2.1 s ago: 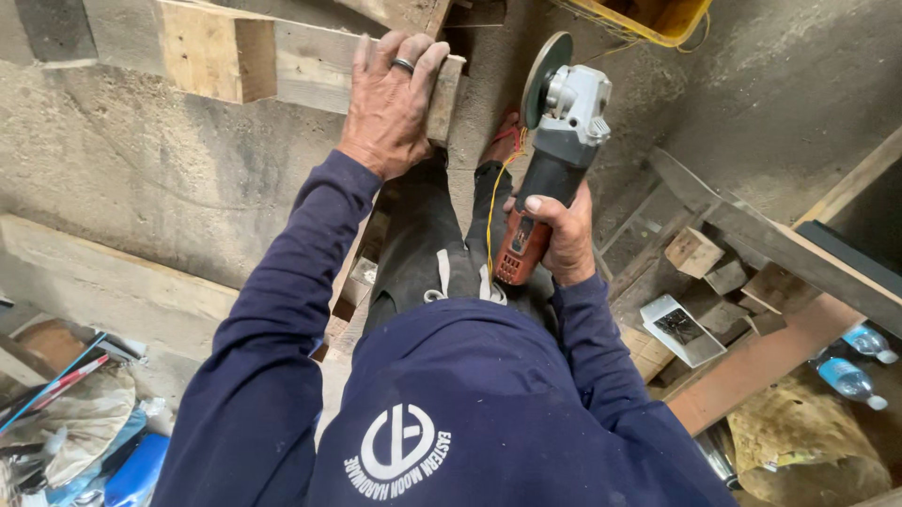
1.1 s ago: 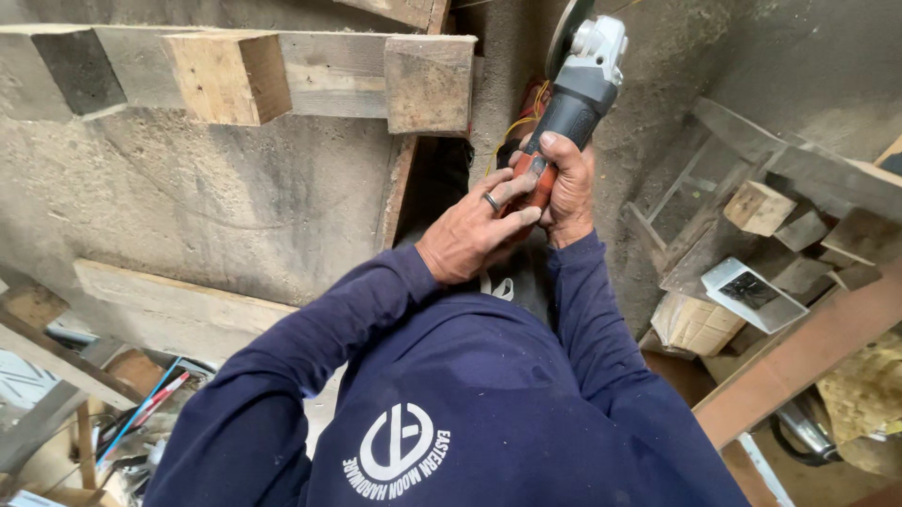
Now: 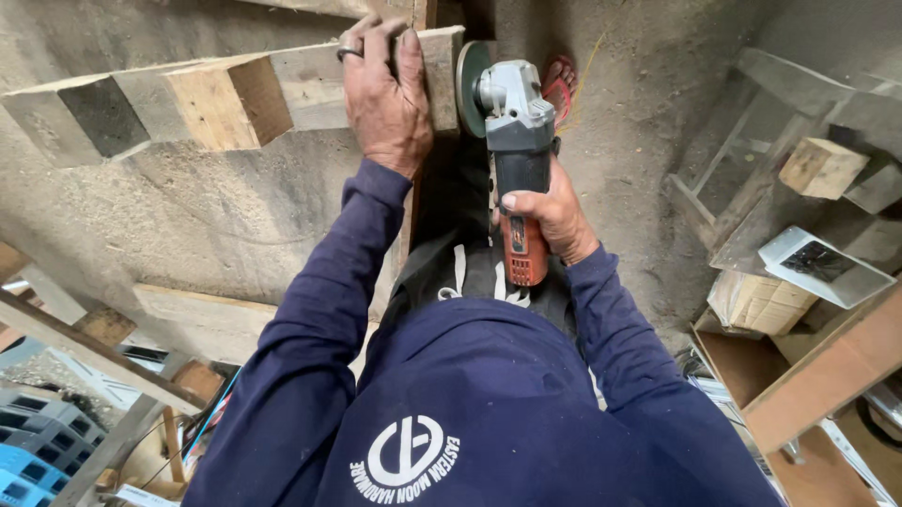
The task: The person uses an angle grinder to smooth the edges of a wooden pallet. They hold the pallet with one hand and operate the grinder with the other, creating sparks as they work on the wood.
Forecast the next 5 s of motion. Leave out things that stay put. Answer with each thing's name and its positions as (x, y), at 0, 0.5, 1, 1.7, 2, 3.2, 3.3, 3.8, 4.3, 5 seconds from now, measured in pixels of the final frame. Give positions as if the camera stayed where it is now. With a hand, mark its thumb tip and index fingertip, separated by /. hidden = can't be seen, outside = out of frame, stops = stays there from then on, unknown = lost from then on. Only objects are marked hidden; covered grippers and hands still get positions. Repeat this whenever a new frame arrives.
orange and gray angle grinder: (519, 162) (524, 155) (526, 141) (529, 117) (531, 120) (527, 128) (529, 129) (531, 142) (528, 115) (523, 136)
left hand: (410, 41)/(398, 24) (399, 38)/(400, 22) (392, 39)/(393, 20) stops
right hand: (511, 196)/(506, 162) (519, 195)/(514, 150) (518, 182)/(515, 135) (517, 157)/(518, 112) (523, 157)/(518, 120) (523, 160)/(514, 128) (522, 161)/(515, 125) (525, 175)/(518, 136) (523, 146)/(516, 122) (516, 170)/(512, 133)

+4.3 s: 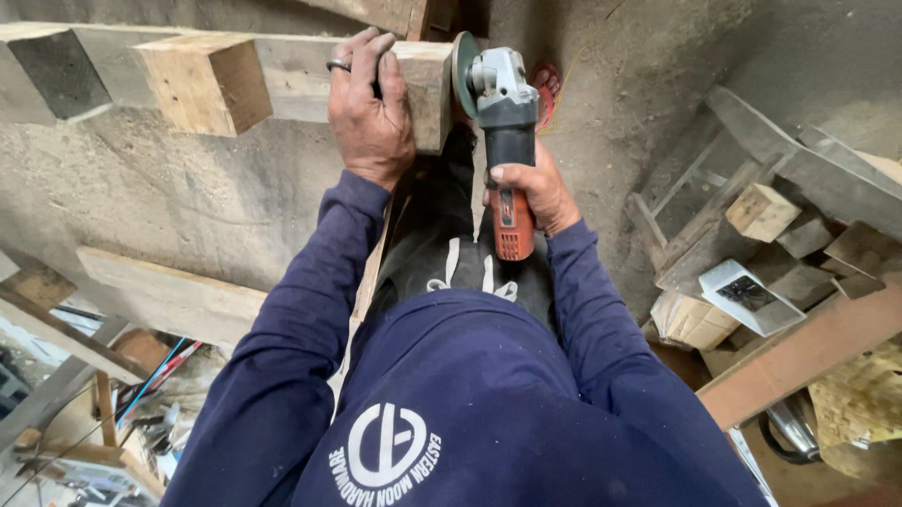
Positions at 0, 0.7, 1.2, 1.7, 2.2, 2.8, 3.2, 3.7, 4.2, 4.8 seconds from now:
orange and gray angle grinder: (509, 142) (501, 164) (505, 179) (499, 195) (495, 200) (493, 206) (498, 190) (505, 188) (508, 172) (510, 164)
right hand: (501, 173)/(497, 146) (491, 198)/(491, 158) (492, 211)/(496, 160) (485, 229)/(487, 180) (480, 232)/(484, 193) (479, 238)/(480, 205) (488, 221)/(487, 180) (500, 217)/(493, 177) (506, 201)/(500, 170) (504, 195)/(497, 163)

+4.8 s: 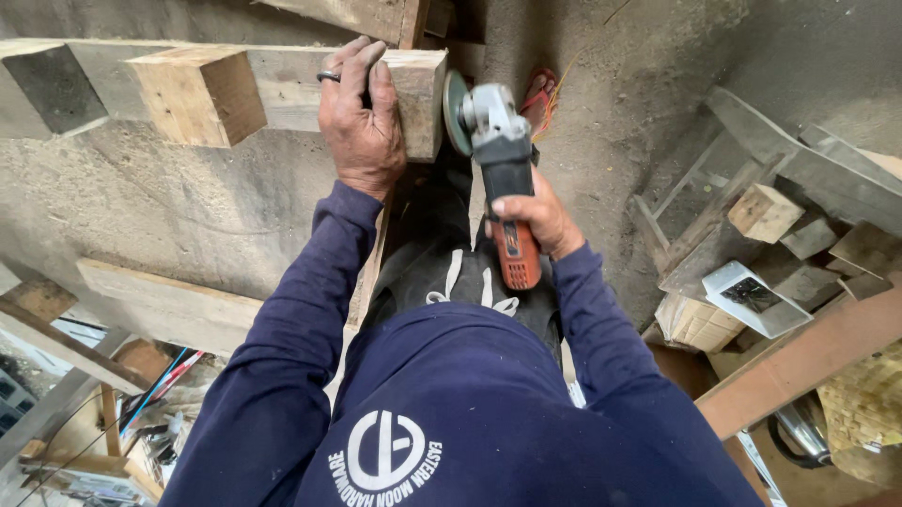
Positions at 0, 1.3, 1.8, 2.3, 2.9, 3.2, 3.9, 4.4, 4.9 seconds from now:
orange and gray angle grinder: (506, 173) (500, 201) (502, 186) (499, 179) (498, 202) (500, 171) (502, 162) (501, 165) (492, 215)
right hand: (500, 204)/(494, 172) (489, 238)/(488, 186) (491, 217)/(491, 169) (488, 211)/(486, 170) (486, 233)/(488, 187) (490, 206)/(489, 168) (497, 198)/(491, 170) (497, 197)/(491, 166) (487, 243)/(477, 212)

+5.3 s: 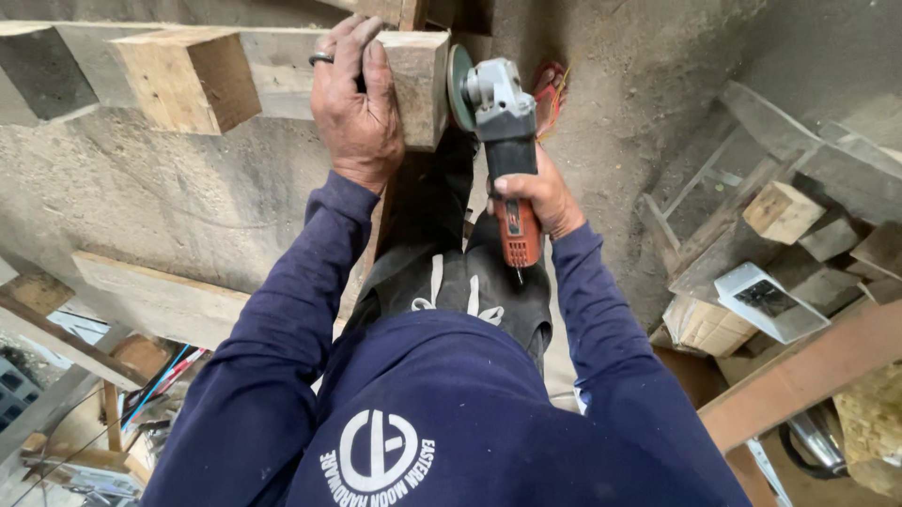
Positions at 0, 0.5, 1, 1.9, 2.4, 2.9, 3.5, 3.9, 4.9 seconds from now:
orange and gray angle grinder: (509, 151) (509, 121) (502, 175) (387, 56) outside outside outside outside outside
pale pallet board with three blocks: (199, 76) (200, 74) (203, 72) (149, 108) stops
left hand: (374, 47)/(375, 21) (376, 49)/(377, 23) (376, 48)/(376, 22) (430, 266)/(367, 171) (423, 134)/(336, 65) (399, 60)/(319, 27) (338, 58)/(306, 43) (311, 60)/(304, 58) (359, 1)/(353, 23)
right hand: (504, 182)/(498, 147) (498, 153)/(498, 114) (488, 201)/(492, 159) (382, 111)/(408, 49) outside outside outside outside outside

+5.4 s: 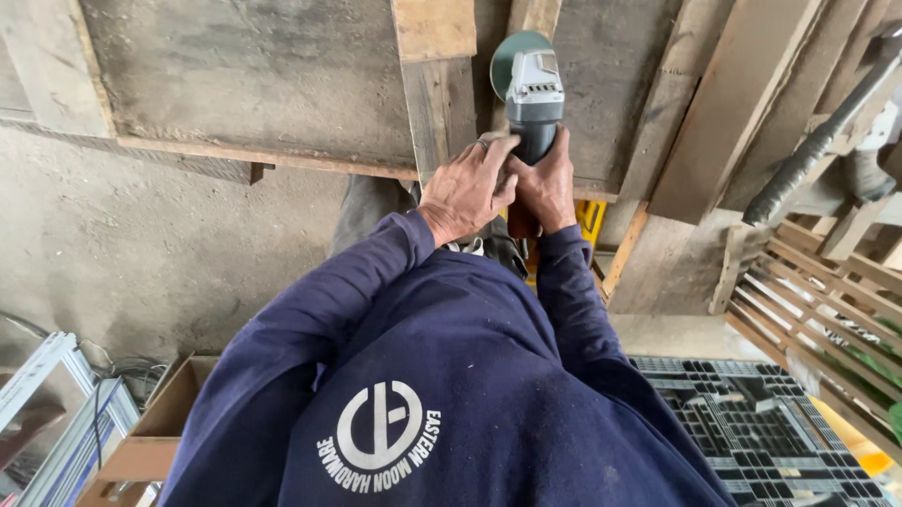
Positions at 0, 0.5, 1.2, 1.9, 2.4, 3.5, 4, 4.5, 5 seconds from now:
orange and gray angle grinder: (533, 134) (532, 128) (588, 121) (604, 127) (615, 164) stops
pale pallet board with three blocks: (434, 32) (434, 32) (434, 32) (434, 32) (435, 61) (76, 250) (111, 268) (51, 159) (48, 131)
left hand: (510, 182)/(509, 147) (510, 185)/(519, 143) (544, 189)/(576, 129) (560, 186)/(587, 140) (482, 38)/outside (147, 242)/(30, 225) (163, 242)/(95, 232) (107, 159)/(41, 136) (92, 130)/(32, 106)
right hand: (511, 154)/(546, 126) (508, 144)/(544, 123) (561, 123)/(602, 112) (581, 137)/(626, 118) (512, 202)/(520, 171) (295, 245)/(300, 225) (289, 266)/(291, 231) (200, 179)/(222, 173) (192, 157)/(215, 155)

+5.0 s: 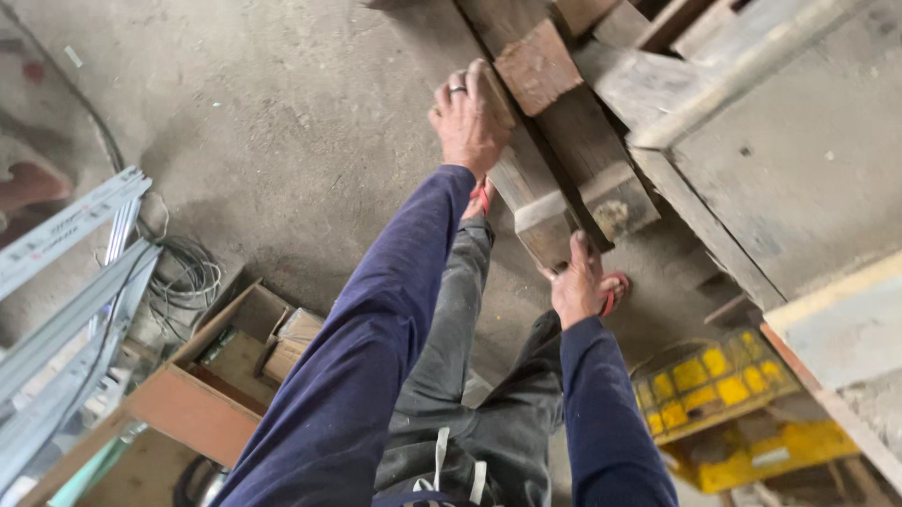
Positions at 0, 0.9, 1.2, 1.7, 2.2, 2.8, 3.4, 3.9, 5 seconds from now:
left hand: (500, 123)/(476, 58) (579, 218)/(569, 174) (805, 493)/(842, 477) outside outside unknown
right hand: (580, 234)/(577, 227) (598, 250)/(604, 239) (760, 427)/(765, 389) outside outside unknown

